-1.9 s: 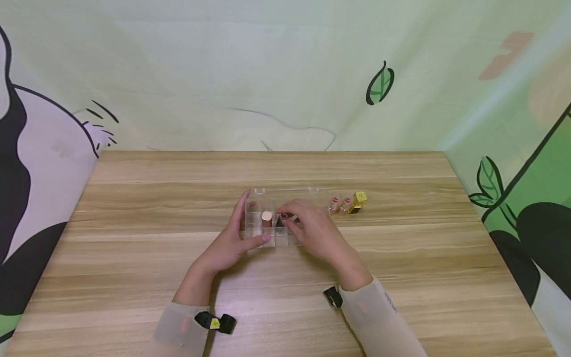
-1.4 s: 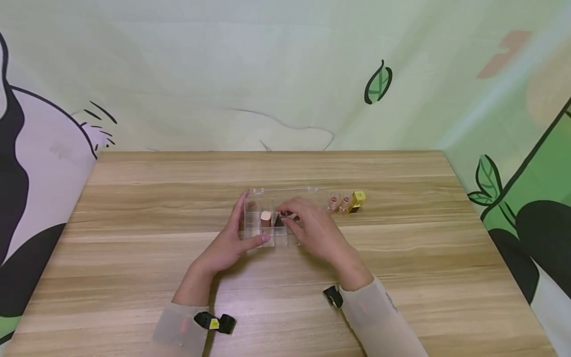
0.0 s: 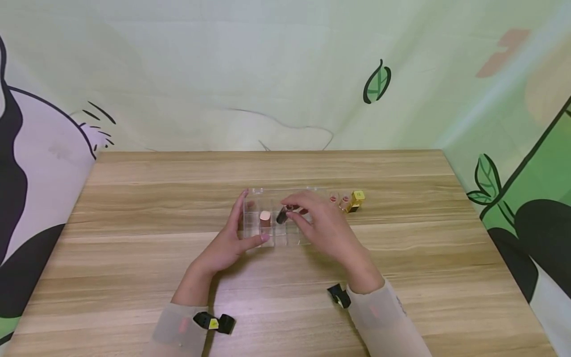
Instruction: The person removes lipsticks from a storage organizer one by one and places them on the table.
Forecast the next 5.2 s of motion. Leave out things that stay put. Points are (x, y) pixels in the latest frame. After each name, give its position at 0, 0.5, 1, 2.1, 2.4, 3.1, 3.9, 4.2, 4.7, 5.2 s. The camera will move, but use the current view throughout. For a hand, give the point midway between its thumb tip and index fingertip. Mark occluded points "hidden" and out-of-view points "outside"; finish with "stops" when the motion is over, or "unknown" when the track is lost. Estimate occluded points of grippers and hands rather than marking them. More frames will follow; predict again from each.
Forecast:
black lipstick with silver top: (283, 215) (287, 215) (295, 213) (313, 203) (315, 201) (319, 201) (325, 201) (327, 200) (331, 199) (335, 200)
right hand: (281, 207) (285, 205) (289, 202) (307, 193) (309, 192) (314, 190) (319, 189) (321, 189) (326, 187) (329, 188)

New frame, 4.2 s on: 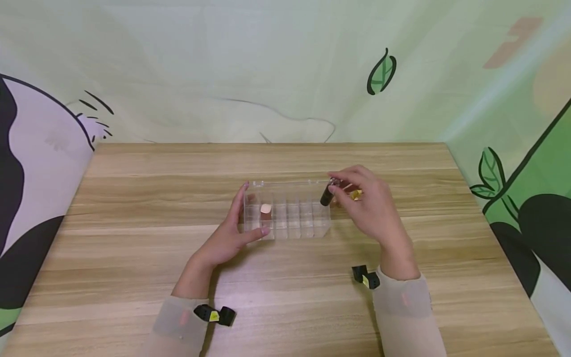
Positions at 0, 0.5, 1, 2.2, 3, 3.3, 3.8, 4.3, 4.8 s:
black lipstick with silver top: (328, 194) (333, 193) (336, 194) (342, 201) (340, 207) (338, 209) (337, 212) stops
right hand: (323, 183) (328, 181) (331, 182) (336, 190) (334, 196) (332, 199) (330, 202) stops

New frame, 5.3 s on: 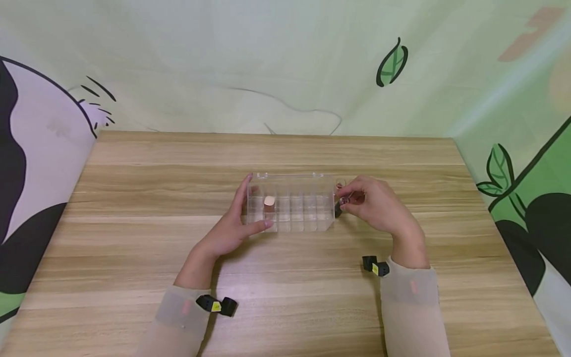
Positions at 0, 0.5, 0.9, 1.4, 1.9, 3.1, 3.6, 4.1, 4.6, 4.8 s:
right hand: (332, 201) (331, 201) (331, 201) (331, 201) (332, 202) (331, 200) (331, 199) (328, 198) (323, 199) (320, 198)

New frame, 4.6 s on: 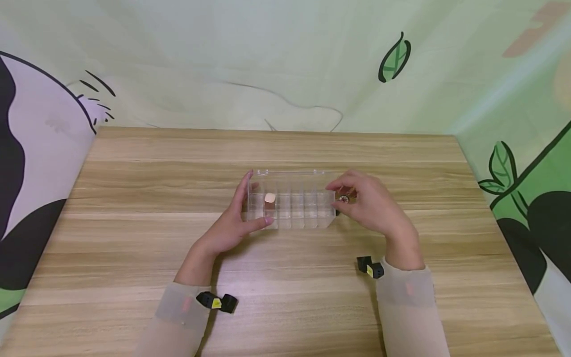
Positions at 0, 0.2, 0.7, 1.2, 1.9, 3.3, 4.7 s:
right hand: (323, 197) (321, 196) (312, 195) (296, 196) (284, 196) (269, 199) (266, 202)

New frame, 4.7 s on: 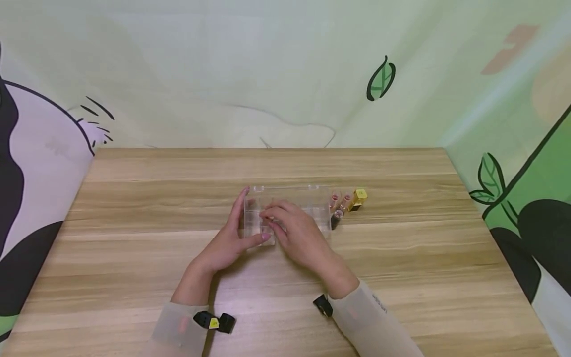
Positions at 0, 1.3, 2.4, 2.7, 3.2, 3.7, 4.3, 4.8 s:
rose-gold square lipstick: (266, 221) (268, 218) (279, 210) (285, 207) (303, 199) (313, 198) (327, 196) (334, 195)
right hand: (263, 217) (265, 212) (279, 201) (286, 198) (302, 190) (313, 186) (325, 182) (333, 182)

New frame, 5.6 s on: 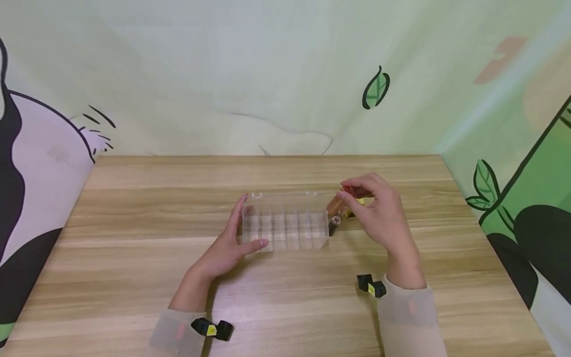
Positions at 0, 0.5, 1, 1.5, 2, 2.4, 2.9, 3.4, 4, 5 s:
rose-gold square lipstick: (336, 203) (340, 204) (347, 204) (350, 207) (351, 209) (350, 212) (349, 215) (347, 218) (346, 221) (344, 223)
right hand: (334, 190) (338, 190) (345, 190) (347, 193) (346, 196) (346, 200) (344, 204) (343, 208) (341, 211) (340, 216)

